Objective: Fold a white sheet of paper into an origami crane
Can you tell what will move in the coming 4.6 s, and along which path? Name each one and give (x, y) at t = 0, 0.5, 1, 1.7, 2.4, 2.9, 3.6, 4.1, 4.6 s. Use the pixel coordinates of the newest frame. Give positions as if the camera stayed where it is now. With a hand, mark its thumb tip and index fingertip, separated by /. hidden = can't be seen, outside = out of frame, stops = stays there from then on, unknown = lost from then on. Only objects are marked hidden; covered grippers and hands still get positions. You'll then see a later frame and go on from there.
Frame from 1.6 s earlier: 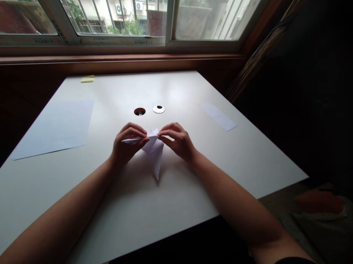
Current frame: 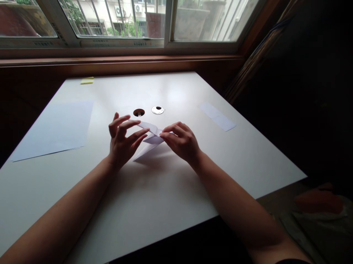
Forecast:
left hand: (146, 137)/(148, 134) (148, 143)/(154, 140) (148, 143)/(154, 140) (149, 143)/(153, 139) (150, 144)/(154, 140) (148, 143)/(153, 140) (139, 134)/(145, 130) (150, 144)/(144, 120) (150, 141)/(149, 132)
right hand: (165, 137)/(160, 137) (160, 142)/(156, 142) (159, 143)/(155, 142) (159, 142)/(156, 142) (158, 145)/(158, 145) (159, 146)/(156, 144) (160, 149)/(156, 141) (157, 151)/(159, 137) (163, 139)/(162, 134)

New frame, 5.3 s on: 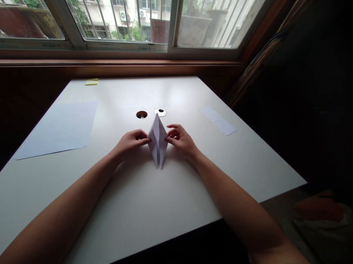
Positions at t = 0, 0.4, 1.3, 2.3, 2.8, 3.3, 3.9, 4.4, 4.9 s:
folded white origami paper: (158, 141) (157, 139) (157, 136) (156, 139) (157, 141) (156, 145) (162, 150) (157, 145) (163, 147)
left hand: (152, 140)/(149, 140) (150, 137)/(148, 135) (151, 138)/(152, 131) (149, 135)/(149, 138) (151, 136)/(147, 135) (153, 137)/(147, 128) (157, 147)/(161, 139) (154, 145)/(155, 133) (158, 151)/(163, 140)
right hand: (166, 139)/(167, 127) (166, 138)/(168, 127) (166, 138)/(169, 137) (166, 136)/(168, 138) (164, 137)/(166, 138) (161, 140)/(162, 134) (164, 143)/(163, 139) (160, 151)/(162, 148) (167, 145)/(169, 148)

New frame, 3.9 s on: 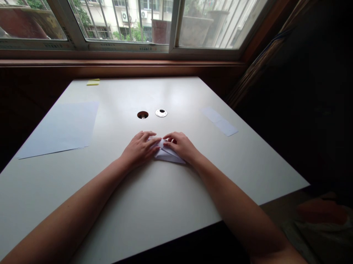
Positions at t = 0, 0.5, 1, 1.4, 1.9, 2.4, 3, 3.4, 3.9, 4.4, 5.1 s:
folded white origami paper: (163, 151) (158, 146) (164, 148) (164, 147) (160, 145) (159, 147) (160, 147) (160, 145) (163, 146) (163, 148) (159, 151)
left hand: (158, 148)/(162, 140) (155, 145)/(156, 134) (159, 152)/(164, 141) (155, 153)/(166, 145) (153, 147)/(161, 141) (154, 147)/(163, 141) (155, 149)/(164, 145) (156, 149)/(161, 146) (155, 150)/(164, 142) (157, 157)/(166, 144) (154, 147)/(162, 141)
right hand: (165, 143)/(164, 140) (161, 151)/(163, 148) (168, 146)/(170, 149) (168, 143)/(170, 147) (166, 149)/(166, 144) (164, 147)/(162, 147) (164, 149)/(161, 147) (164, 147)/(161, 148) (166, 149)/(166, 152) (166, 150)/(168, 146) (165, 156)/(158, 146)

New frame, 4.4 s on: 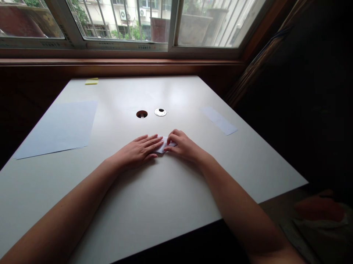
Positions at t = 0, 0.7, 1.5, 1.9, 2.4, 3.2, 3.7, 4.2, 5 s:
folded white origami paper: (163, 147) (159, 150) (159, 146) (156, 144) (157, 145) (156, 145) (163, 135) (157, 138) (158, 137)
left hand: (156, 157)/(165, 143) (154, 146)/(161, 140) (156, 149)/(159, 136) (144, 134)/(146, 133) (153, 147)/(143, 141) (150, 140)/(145, 122) (148, 134)/(154, 136) (153, 136)/(151, 144) (154, 138)/(151, 123)
right hand: (165, 149)/(168, 145) (164, 155)/(158, 145) (163, 147)/(161, 141) (162, 148)/(158, 141) (162, 146)/(159, 139) (161, 139)/(160, 134) (169, 130)/(172, 130) (163, 137)/(165, 134) (163, 137)/(164, 133)

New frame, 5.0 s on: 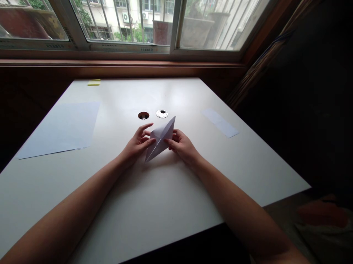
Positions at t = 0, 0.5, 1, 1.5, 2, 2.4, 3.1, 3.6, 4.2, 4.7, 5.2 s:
folded white origami paper: (161, 139) (160, 151) (162, 152) (163, 156) (167, 160) (171, 158) (175, 152) (167, 148) (166, 148) (170, 147) (170, 143)
left hand: (156, 140)/(154, 125) (158, 141)/(156, 127) (159, 142)/(152, 124) (154, 137)/(156, 128) (155, 138)/(155, 139) (154, 139)/(155, 138) (160, 152)/(158, 152) (159, 152)/(161, 146) (156, 150)/(160, 147) (159, 154)/(170, 150) (156, 151)/(166, 148)
right hand: (165, 139)/(167, 135) (163, 142)/(159, 139) (164, 139)/(165, 144) (163, 143)/(162, 147) (164, 147)/(162, 150) (166, 145)/(164, 147) (174, 140)/(173, 141) (169, 151)/(171, 151) (170, 148)/(170, 148) (171, 147)/(170, 147) (173, 141)/(172, 140)

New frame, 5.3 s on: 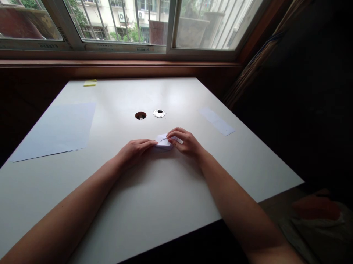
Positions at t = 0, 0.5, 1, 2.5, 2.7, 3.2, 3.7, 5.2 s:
folded white origami paper: (163, 141) (160, 143) (159, 146) (159, 148) (159, 147) (159, 144) (160, 145) (162, 144)
left hand: (151, 148)/(159, 144) (150, 146)/(155, 143) (151, 146)/(156, 143) (154, 148)/(158, 146) (152, 147)/(155, 145) (151, 146)/(155, 142) (152, 148)/(160, 147) (155, 159)/(164, 145)
right hand: (170, 140)/(167, 140) (167, 144)/(163, 142) (165, 145)/(160, 142) (163, 147)/(161, 147) (167, 144)/(165, 144) (169, 142)/(165, 140) (166, 146)/(159, 142) (168, 146)/(160, 140)

